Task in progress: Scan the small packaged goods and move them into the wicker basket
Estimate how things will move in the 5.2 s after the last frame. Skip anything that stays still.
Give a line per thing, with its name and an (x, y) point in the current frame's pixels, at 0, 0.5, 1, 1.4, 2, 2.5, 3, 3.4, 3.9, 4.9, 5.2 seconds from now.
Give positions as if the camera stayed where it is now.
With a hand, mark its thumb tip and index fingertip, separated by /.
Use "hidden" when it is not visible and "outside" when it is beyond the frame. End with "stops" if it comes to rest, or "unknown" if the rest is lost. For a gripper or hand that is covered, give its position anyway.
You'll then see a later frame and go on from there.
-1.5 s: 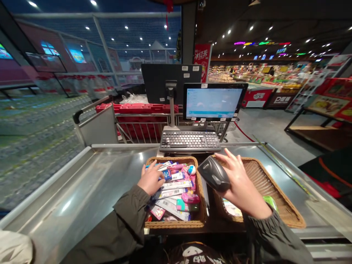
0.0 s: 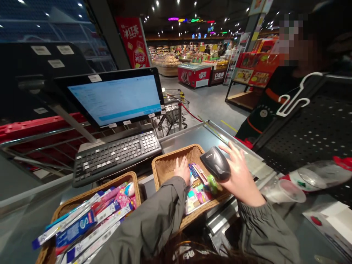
black handheld barcode scanner: (216, 164) (215, 160) (215, 160) (203, 171) (170, 197) (152, 218) (130, 233) (109, 240) (117, 230) (228, 176) (227, 171)
light blue correction tape: (196, 174) (196, 174) (194, 166) (176, 149) (155, 155) (142, 163) (123, 173) (100, 195) (112, 201) (115, 198) (115, 198)
left hand: (189, 181)/(189, 170) (191, 173)/(193, 173) (190, 164)/(190, 164) (167, 151)/(169, 148) (135, 165)/(140, 160) (113, 178)/(120, 171) (82, 195)/(91, 187) (60, 220)/(67, 213) (80, 218)/(93, 203) (197, 171)/(196, 169) (202, 174)/(200, 168)
right hand: (215, 173)/(213, 160) (214, 167)/(213, 156) (213, 168)/(213, 156) (203, 177)/(200, 163) (173, 206)/(166, 187) (155, 227)/(149, 209) (140, 240)/(123, 221) (116, 252)/(103, 229) (123, 244)/(113, 221) (226, 185)/(225, 170) (225, 180)/(224, 166)

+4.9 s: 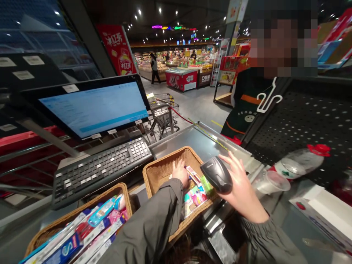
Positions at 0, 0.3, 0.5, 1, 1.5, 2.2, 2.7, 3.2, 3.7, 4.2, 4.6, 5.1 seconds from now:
black handheld barcode scanner: (217, 175) (216, 170) (216, 169) (217, 171) (190, 188) (128, 231) (114, 241) outside (130, 238) (202, 191) (215, 179) (211, 170)
pink and brown flat pack: (193, 175) (193, 175) (193, 175) (179, 170) (152, 160) (55, 222) outside outside outside stops
right hand: (215, 183)/(213, 168) (214, 179)/(213, 165) (214, 177)/(213, 164) (214, 180)/(214, 166) (192, 195)/(187, 178) (136, 238)/(125, 220) (123, 252)/(110, 231) outside/(102, 257) (135, 253)/(127, 231) (201, 205)/(200, 186) (213, 189)/(212, 173) (212, 177)/(209, 165)

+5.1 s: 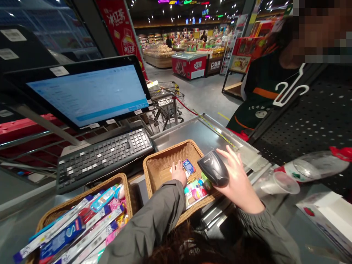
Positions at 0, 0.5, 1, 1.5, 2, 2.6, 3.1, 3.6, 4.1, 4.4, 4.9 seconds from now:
black handheld barcode scanner: (213, 169) (214, 168) (193, 183) (151, 214) (118, 241) (91, 255) (98, 253) (121, 237) (180, 197) (198, 182) (204, 168)
white and yellow correction tape: (173, 169) (168, 167) (161, 164) (123, 182) (92, 199) (68, 229) (106, 232) (116, 211) stops
left hand: (188, 177)/(186, 170) (182, 178)/(182, 172) (147, 171)/(148, 166) (101, 196)/(104, 192) (58, 226)/(67, 213) outside/(36, 248) (85, 260)/(86, 243) (107, 245)/(106, 223) (157, 205)/(152, 191) (177, 178)/(175, 169) (177, 173)/(178, 164)
right hand: (213, 177)/(211, 164) (212, 177)/(212, 165) (196, 192)/(191, 177) (157, 224)/(149, 206) (126, 251)/(114, 234) outside/(85, 247) outside/(95, 245) (129, 251)/(120, 228) (183, 211)/(178, 191) (200, 194)/(196, 176) (203, 177)/(201, 162)

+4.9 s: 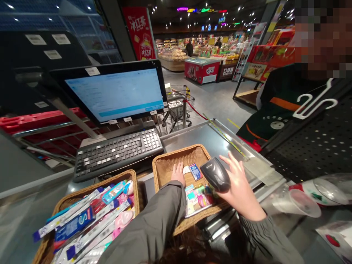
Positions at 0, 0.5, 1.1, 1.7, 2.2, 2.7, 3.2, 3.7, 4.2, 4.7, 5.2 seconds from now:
black handheld barcode scanner: (216, 175) (215, 172) (223, 187) (189, 206) (128, 237) (114, 245) (113, 243) (130, 235) (194, 203) (233, 191) (237, 179)
white and cream correction tape: (186, 169) (186, 169) (189, 174) (165, 163) (118, 183) (101, 193) (109, 204) (126, 208) stops
left hand: (184, 176)/(185, 167) (186, 174)/(185, 172) (186, 178)/(186, 170) (142, 175)/(147, 172) (77, 211)/(88, 202) (56, 223)/(70, 211) (78, 230)/(83, 219) (107, 218)/(115, 210) (162, 201)/(161, 188) (195, 179)/(196, 176) (196, 181)/(198, 179)
right hand: (214, 184)/(213, 169) (215, 182)/(213, 168) (221, 197)/(220, 180) (192, 222)/(187, 199) (134, 251)/(126, 228) (120, 260)/(111, 235) (119, 260)/(111, 233) (137, 254)/(128, 228) (193, 219)/(192, 196) (229, 203)/(231, 183) (233, 189)/(234, 174)

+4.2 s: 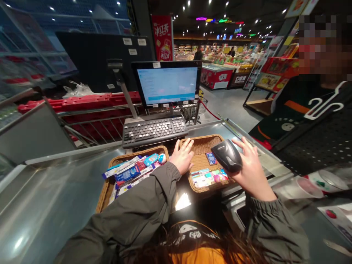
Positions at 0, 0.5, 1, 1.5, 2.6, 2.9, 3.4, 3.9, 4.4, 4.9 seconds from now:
black handheld barcode scanner: (227, 155) (253, 156) (255, 152) (250, 149) (243, 153) (217, 160) (182, 170) (179, 173) (170, 178) (160, 180)
small blue box: (211, 158) (211, 158) (210, 155) (207, 155) (217, 134) (191, 132) (162, 141) (151, 151) (125, 160) (124, 166)
left hand: (193, 165)/(192, 155) (213, 159)/(214, 158) (212, 163)/(213, 163) (207, 163)/(207, 156) (213, 134)/(211, 134) (184, 134)/(183, 135) (150, 146)/(149, 147) (138, 158)/(138, 157) (111, 167)/(111, 166) (113, 175)/(113, 174)
right hand: (226, 165)/(225, 152) (250, 163)/(252, 151) (251, 159)/(253, 148) (248, 156)/(249, 147) (242, 160)/(241, 149) (220, 165)/(215, 152) (187, 176)/(179, 163) (184, 181)/(176, 166) (173, 187)/(167, 171) (166, 189)/(159, 174)

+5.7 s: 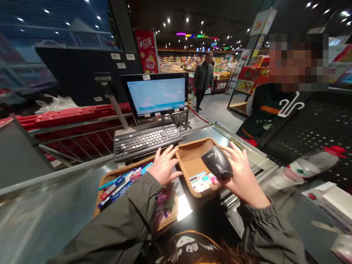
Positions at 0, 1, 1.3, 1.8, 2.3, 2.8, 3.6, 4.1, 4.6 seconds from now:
black handheld barcode scanner: (217, 163) (246, 154) (246, 153) (242, 152) (246, 153) (245, 151) (222, 164) (207, 171) (190, 177)
red and white egg-shaped package: hidden (228, 167) (228, 167) (228, 167) (228, 167) (231, 128) (205, 134) (170, 148) (133, 164)
left hand: (181, 174)/(179, 165) (225, 180)/(227, 178) (219, 171)/(217, 173) (213, 167)/(214, 169) (216, 169)/(217, 171) (205, 142)/(203, 146) (180, 143)/(181, 146) (158, 154)/(158, 157) (133, 165)/(134, 168)
right hand: (220, 173)/(215, 159) (245, 161)/(244, 150) (246, 160)/(244, 150) (243, 160)/(241, 149) (245, 159)/(243, 149) (245, 158)/(243, 147) (224, 170)/(216, 156) (208, 179)/(201, 166) (194, 182)/(182, 170)

